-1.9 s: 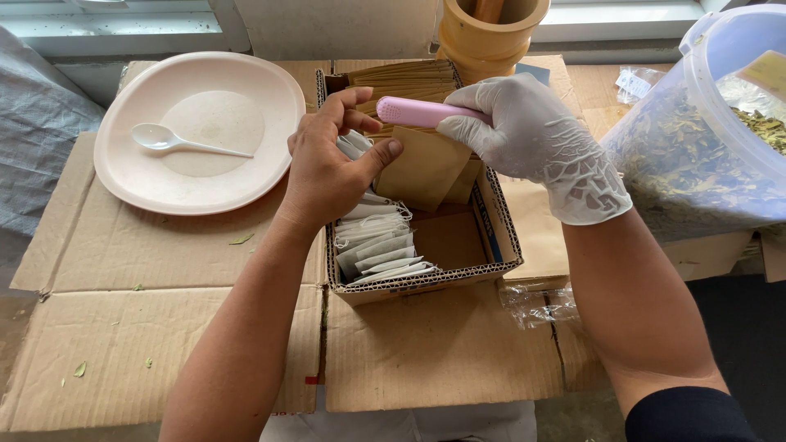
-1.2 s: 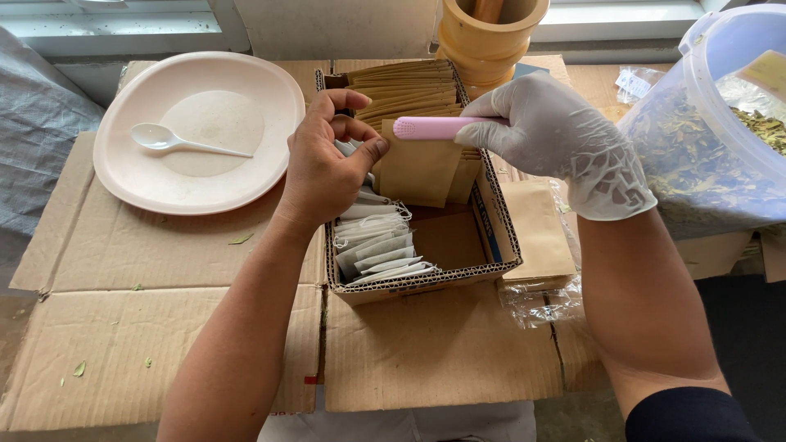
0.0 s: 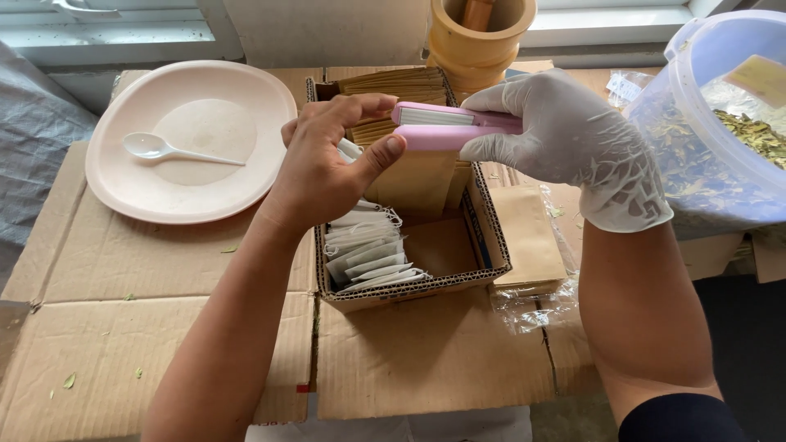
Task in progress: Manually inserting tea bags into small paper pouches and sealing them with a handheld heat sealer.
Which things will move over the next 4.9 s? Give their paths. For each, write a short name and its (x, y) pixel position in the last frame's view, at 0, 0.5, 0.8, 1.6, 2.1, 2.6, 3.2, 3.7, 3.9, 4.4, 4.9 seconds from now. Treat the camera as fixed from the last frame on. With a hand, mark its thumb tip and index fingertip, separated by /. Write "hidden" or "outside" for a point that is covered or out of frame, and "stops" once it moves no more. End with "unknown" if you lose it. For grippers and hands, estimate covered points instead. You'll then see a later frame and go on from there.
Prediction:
pink handheld heat sealer: (462, 128) (528, 122) (566, 138) (546, 155) (541, 160) (580, 180) stops
brown paper pouch: (411, 176) (430, 191) (430, 191) (430, 191) (430, 191) (430, 191) (430, 191) (419, 163) (416, 172) (412, 167) (415, 160)
left hand: (401, 143)/(396, 110) (466, 130)/(475, 98) (511, 137)/(519, 124) (495, 158)/(477, 157) (500, 156)/(488, 156) (523, 135)/(502, 119) (400, 151)/(409, 125) (372, 169)/(366, 112) (383, 171)/(387, 140) (390, 151)/(385, 138) (390, 146)/(381, 124)
right hand: (461, 152)/(472, 138) (511, 145)/(502, 108) (547, 159)/(549, 123) (523, 185)/(519, 145) (540, 155)/(535, 142) (530, 137)/(529, 114) (440, 171)/(439, 97) (429, 144)/(418, 126) (425, 157)/(404, 144) (426, 149)/(406, 138) (430, 136)/(408, 120)

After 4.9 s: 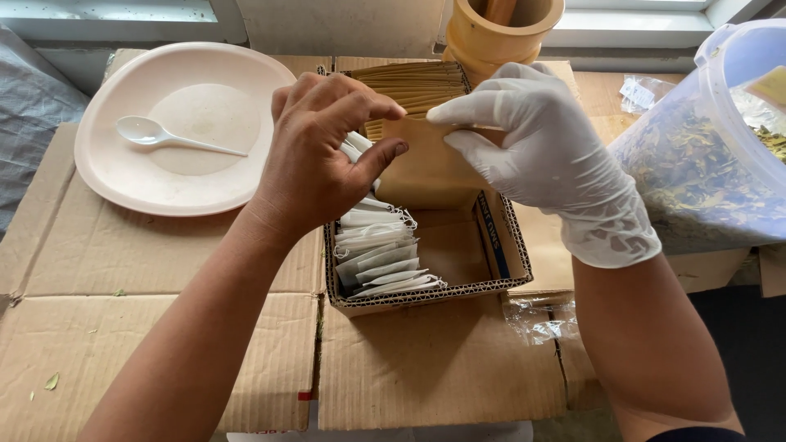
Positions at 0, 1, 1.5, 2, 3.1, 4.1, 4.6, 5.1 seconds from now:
brown paper pouch: (430, 160) (428, 179) (427, 177) (435, 182) (433, 195) (414, 196) hidden hidden
left hand: (408, 145)/(399, 121) (401, 177)/(390, 161) (400, 171)/(383, 166) (399, 170)/(392, 165) (401, 176)/(390, 177) (361, 184)/(361, 169) (365, 210)/(368, 202) (360, 209)/(359, 200)
right hand: (450, 136)/(429, 117) (457, 172)/(458, 153) (449, 182)/(449, 149) (452, 178)/(456, 152) (454, 196)/(450, 150) (431, 190)/(422, 181) (416, 207)/(396, 202) (420, 217)/(385, 199)

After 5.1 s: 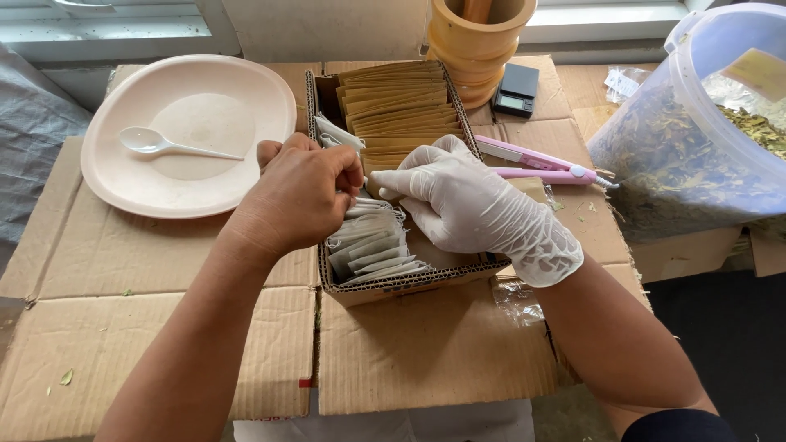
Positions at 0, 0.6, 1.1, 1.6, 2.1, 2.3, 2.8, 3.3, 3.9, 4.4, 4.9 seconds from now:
pink handheld heat sealer: (532, 163) (532, 163) (532, 163) (532, 163) (532, 163) (532, 163) (532, 163) (532, 163) (532, 163) (600, 135) (596, 114)
white tea bag: (367, 196) (366, 179) (382, 176) (430, 190) (421, 193) stops
left hand: (351, 203)/(348, 194) (346, 175)/(351, 173) (372, 154)/(366, 151) (416, 181)/(418, 164) (412, 182)/(404, 165) (408, 180)/(399, 159) (402, 180)/(404, 147) (402, 182)/(406, 155) (498, 156)/(488, 144) (516, 167)/(515, 147) (508, 166)/(523, 123)
right hand: (406, 206)/(371, 191) (403, 193)/(371, 154) (404, 171)/(402, 101) (453, 185)/(421, 143) (448, 178)/(422, 133) (444, 178)/(421, 129) (434, 177)/(412, 143) (433, 175)/(414, 149) (551, 145)/(545, 113) (563, 174)/(554, 140) (556, 157)/(562, 142)

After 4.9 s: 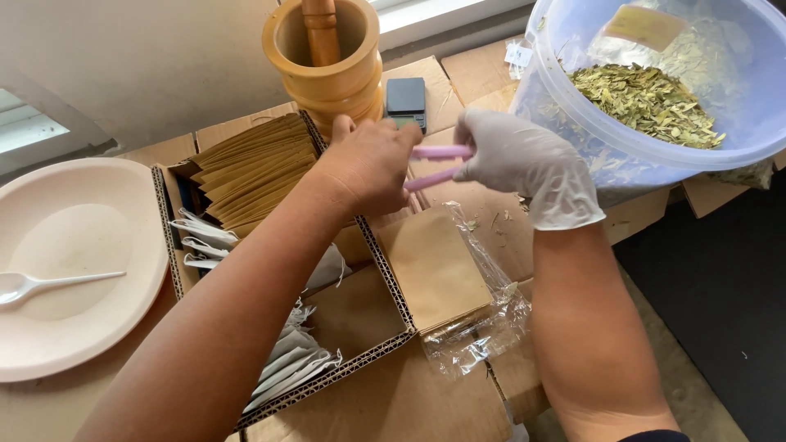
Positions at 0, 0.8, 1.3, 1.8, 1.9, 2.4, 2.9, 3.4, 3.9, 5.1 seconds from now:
pink handheld heat sealer: (445, 163) (207, 288) (181, 307) (162, 342) (166, 335) (186, 337) (205, 325) (187, 350) (188, 345) (178, 358)
white tea bag: (327, 266) (327, 266) (327, 266) (318, 262) (312, 262) (280, 270) (274, 267) (286, 271) (281, 273) (271, 278)
left hand: (407, 200)/(411, 150) (282, 271)/(239, 175) (287, 282)/(261, 264) (285, 261)/(266, 261) (275, 263)/(262, 262) (242, 267)/(204, 275) (256, 272)/(196, 259) (262, 274)/(255, 279) (261, 277)/(255, 278) (252, 285)/(245, 263)
right hand: (452, 180)/(457, 159) (333, 230)/(290, 178) (311, 235)/(280, 188) (289, 251)/(270, 208) (291, 241)/(278, 194) (306, 242)/(289, 200) (308, 239)/(298, 211) (295, 255)/(282, 222) (292, 256)/(284, 226) (277, 260)/(272, 233)

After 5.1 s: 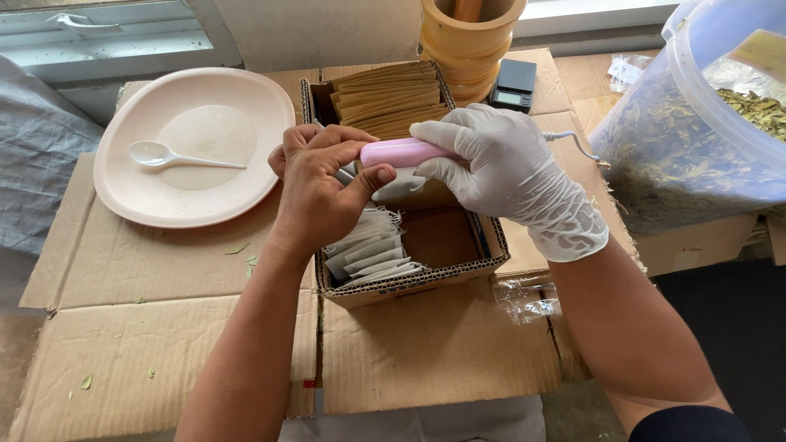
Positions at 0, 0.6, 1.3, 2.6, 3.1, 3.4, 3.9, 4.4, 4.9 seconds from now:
left hand: (397, 172)/(388, 157) (396, 175)/(376, 155) (385, 162)/(383, 165) (389, 165)/(384, 152) (387, 162)/(382, 151) (389, 161)/(382, 152) (388, 161)/(383, 151) (378, 153)/(377, 147) (375, 152)/(375, 149)
right hand: (418, 159)/(420, 136) (420, 147)/(421, 137) (428, 146)/(431, 124) (422, 142)/(422, 135) (422, 144)/(423, 134) (422, 146)/(422, 136) (421, 144)/(422, 134) (412, 146)/(417, 136) (409, 147)/(421, 144)

